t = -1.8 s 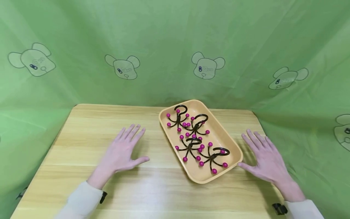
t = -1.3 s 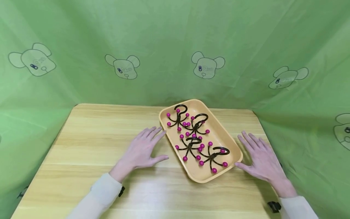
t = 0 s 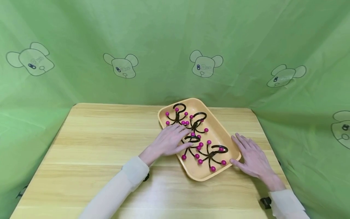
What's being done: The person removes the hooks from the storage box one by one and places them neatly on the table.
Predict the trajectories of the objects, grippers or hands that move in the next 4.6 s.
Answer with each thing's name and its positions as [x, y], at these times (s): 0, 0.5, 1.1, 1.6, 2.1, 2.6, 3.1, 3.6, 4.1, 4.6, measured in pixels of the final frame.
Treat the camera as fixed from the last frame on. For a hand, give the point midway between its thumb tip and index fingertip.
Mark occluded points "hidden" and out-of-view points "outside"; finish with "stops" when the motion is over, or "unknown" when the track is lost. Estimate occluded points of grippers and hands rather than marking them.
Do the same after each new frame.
black hook with pink ball tips: [189, 145] [189, 145] [189, 145] [189, 144] [189, 141] [184, 137] [173, 135] [159, 131] [143, 128] [130, 125]
left hand: [200, 137] [202, 137] [202, 136] [202, 135] [202, 131] [197, 127] [186, 124] [169, 119] [150, 115] [136, 113]

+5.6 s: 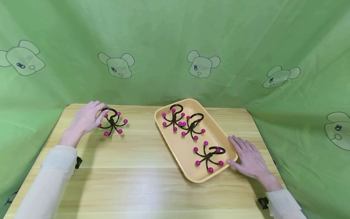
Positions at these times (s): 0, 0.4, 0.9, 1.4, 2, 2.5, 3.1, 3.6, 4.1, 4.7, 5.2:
left hand: [118, 110] [118, 108] [114, 108] [115, 107] [124, 105] [141, 110] [162, 113] [175, 112] [181, 108] [186, 106] [187, 106]

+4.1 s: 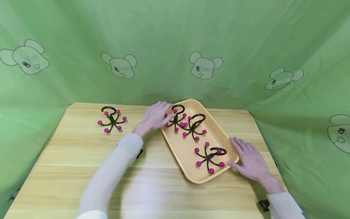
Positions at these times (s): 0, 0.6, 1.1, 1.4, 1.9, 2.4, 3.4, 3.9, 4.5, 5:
black hook with pink ball tips: [176, 118] [176, 118] [176, 118] [176, 118] [175, 119] [175, 119] [174, 116] [172, 115] [167, 115] [162, 116]
left hand: [183, 109] [188, 107] [189, 106] [188, 107] [186, 107] [187, 106] [186, 103] [184, 102] [179, 102] [173, 102]

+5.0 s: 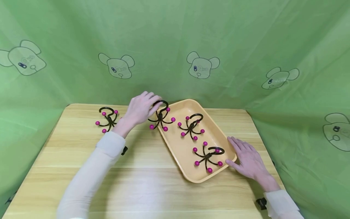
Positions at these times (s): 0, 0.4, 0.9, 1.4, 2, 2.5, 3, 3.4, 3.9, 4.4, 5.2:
black hook with pink ball tips: [160, 116] [154, 116] [147, 118] [139, 120] [136, 122] [138, 123] stops
left hand: [171, 102] [165, 102] [157, 104] [149, 106] [146, 110] [147, 111] [148, 111] [149, 110] [152, 108] [162, 110] [186, 117]

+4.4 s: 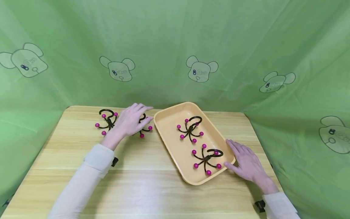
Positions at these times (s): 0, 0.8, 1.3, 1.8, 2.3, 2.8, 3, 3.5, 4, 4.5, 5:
black hook with pink ball tips: [191, 128] [191, 128] [191, 128] [191, 128] [191, 128] [191, 128] [191, 129] [191, 129] [188, 129] [187, 129] [182, 129]
left hand: [162, 113] [185, 120] [198, 116] [203, 116] [204, 117] [206, 116] [205, 117] [203, 117] [202, 117] [200, 117] [195, 117]

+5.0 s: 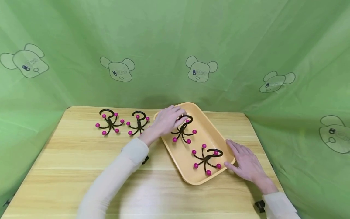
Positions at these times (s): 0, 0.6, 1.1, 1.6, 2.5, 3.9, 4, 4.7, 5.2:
black hook with pink ball tips: [182, 129] [174, 131] [163, 132] [150, 135] [126, 140] [98, 150] [97, 150] [95, 153] [95, 153]
left hand: [195, 117] [185, 118] [174, 119] [159, 122] [132, 128] [102, 141] [101, 141] [99, 143] [99, 144]

